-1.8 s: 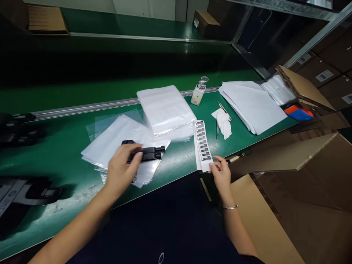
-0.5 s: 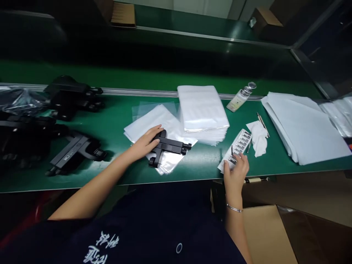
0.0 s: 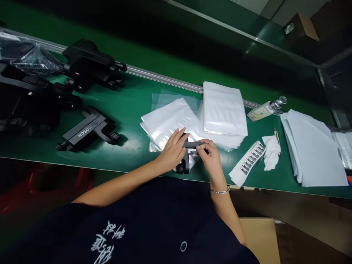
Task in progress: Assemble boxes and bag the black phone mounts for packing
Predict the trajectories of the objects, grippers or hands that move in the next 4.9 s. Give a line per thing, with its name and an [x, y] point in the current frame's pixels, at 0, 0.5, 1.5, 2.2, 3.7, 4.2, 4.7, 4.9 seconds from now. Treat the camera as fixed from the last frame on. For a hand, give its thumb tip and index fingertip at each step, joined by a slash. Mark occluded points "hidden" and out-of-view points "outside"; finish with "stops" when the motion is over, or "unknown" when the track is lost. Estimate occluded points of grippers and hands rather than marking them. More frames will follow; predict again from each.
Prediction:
black phone mount: [190, 148] [189, 148] [189, 148] [194, 150] [227, 152] [228, 166] [229, 181] [196, 171]
small barcode sticker: [193, 152] [191, 150] [191, 150] hidden hidden hidden hidden [200, 167]
left hand: [184, 147]/[189, 134] [183, 147]/[190, 135] [183, 155]/[191, 150] [188, 157]/[190, 154] [171, 177]/[177, 176] [167, 161]/[163, 164] [172, 156]/[171, 160] [175, 156]/[175, 160]
right hand: [197, 146]/[197, 153] [197, 146]/[197, 152] [196, 146]/[197, 153] [204, 155]/[204, 142] [237, 164]/[229, 154] unknown

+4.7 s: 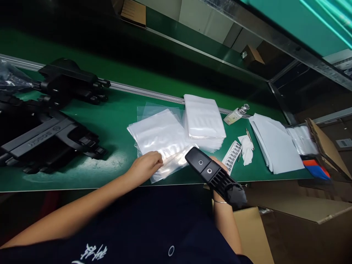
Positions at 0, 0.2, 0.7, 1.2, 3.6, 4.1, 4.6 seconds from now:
black phone mount: [215, 176] [186, 172] [187, 165] [170, 158] hidden hidden hidden
black phone mount: [48, 139] [48, 139] [48, 139] [48, 139] [48, 139] [67, 129] [174, 158]
clear plastic bag: [161, 142] [161, 138] [162, 138] [175, 163] hidden hidden hidden
left hand: [162, 162]/[161, 166] [165, 162]/[165, 166] [168, 163]/[167, 168] [210, 199]/[205, 199] [150, 147]/[152, 134] [64, 136]/[48, 120] [174, 165]/[176, 144]
right hand: [208, 166]/[200, 159] [199, 173]/[194, 164] [198, 171]/[196, 161] [180, 165]/[178, 153] unknown

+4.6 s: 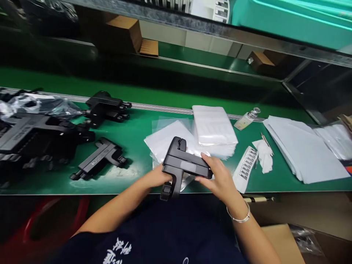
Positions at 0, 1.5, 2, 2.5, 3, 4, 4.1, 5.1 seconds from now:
black phone mount: [184, 165] [185, 166] [178, 170] [179, 163] [181, 163] [185, 155] [182, 155] [175, 144]
left hand: [184, 171]/[186, 152] [175, 174]/[174, 150] [162, 164]/[168, 151] [171, 166]/[169, 149] [172, 167]/[169, 148] [176, 156]/[172, 142] [171, 151]/[171, 142] [158, 134]/[166, 136]
right hand: [195, 176]/[201, 152] [210, 169]/[210, 162] [203, 181]/[197, 173] [214, 160]/[203, 156] [206, 165]/[203, 161] [204, 152]/[200, 154] [203, 153]/[199, 154] [178, 182]/[172, 172]

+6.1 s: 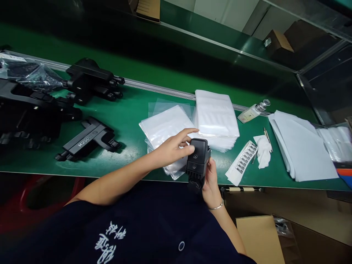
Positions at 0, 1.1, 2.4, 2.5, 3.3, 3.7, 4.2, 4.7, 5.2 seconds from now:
black phone mount: [197, 163] [174, 158] [178, 146] [178, 146] [178, 146] [174, 143] [180, 148] stops
strip of barcode labels: [242, 163] [242, 163] [234, 169] [233, 170] [234, 172] [243, 160] [240, 158] stops
small barcode sticker: hidden hidden [237, 182] [236, 181] [261, 170] [227, 161] [184, 149] [182, 150] [181, 150]
left hand: [195, 151]/[198, 134] [176, 135]/[185, 140] [241, 183]/[239, 181] [244, 176]/[238, 179] [235, 175]/[241, 178] [200, 152]/[207, 146] [172, 148]/[179, 140] stops
right hand: [209, 156]/[199, 153] [171, 170]/[181, 154] [241, 188]/[238, 184] [238, 187]/[236, 184] [248, 181]/[256, 175] [244, 160]/[253, 155] [187, 142]/[188, 149] [184, 143]/[186, 149] [184, 143]/[187, 149]

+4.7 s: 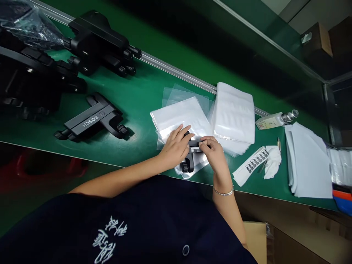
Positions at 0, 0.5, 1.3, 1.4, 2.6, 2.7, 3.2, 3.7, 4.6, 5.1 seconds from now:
metal tweezers: [279, 147] [279, 147] [279, 147] [279, 147] [279, 147] [279, 147] [279, 151] [291, 148] [227, 162] [227, 162]
left hand: [186, 146]/[194, 136] [186, 145]/[194, 136] [186, 145]/[194, 136] [187, 146]/[194, 136] [186, 154]/[193, 144] [184, 153]/[193, 143] [184, 153]/[197, 143] [185, 153]/[196, 143] [193, 152]/[199, 146] [192, 152]/[199, 146]
right hand: [200, 143]/[201, 149] [200, 143]/[201, 150] [200, 143]/[201, 150] [199, 143]/[200, 150] [257, 147]/[253, 142] [278, 155]/[272, 153] [287, 163]/[281, 161] [296, 155]/[299, 151] [224, 158]/[221, 158] [222, 157]/[220, 158]

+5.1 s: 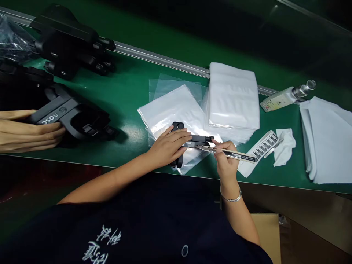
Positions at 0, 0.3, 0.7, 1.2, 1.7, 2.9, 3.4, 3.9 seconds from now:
metal tweezers: [227, 153] [225, 150] [255, 152] [282, 128] stops
left hand: [184, 146]/[192, 139] [191, 148]/[192, 139] [190, 145]/[192, 145] [188, 144]/[190, 146] [186, 149]/[190, 143] [183, 148]/[187, 134] [181, 148]/[186, 134] [178, 148]/[186, 146]
right hand: [217, 148]/[215, 149] [218, 145]/[217, 148] [254, 144]/[250, 144] [235, 144]/[233, 144] [194, 144]/[193, 148] [196, 141]/[195, 147] [195, 142]/[195, 147] [211, 138]/[205, 140]

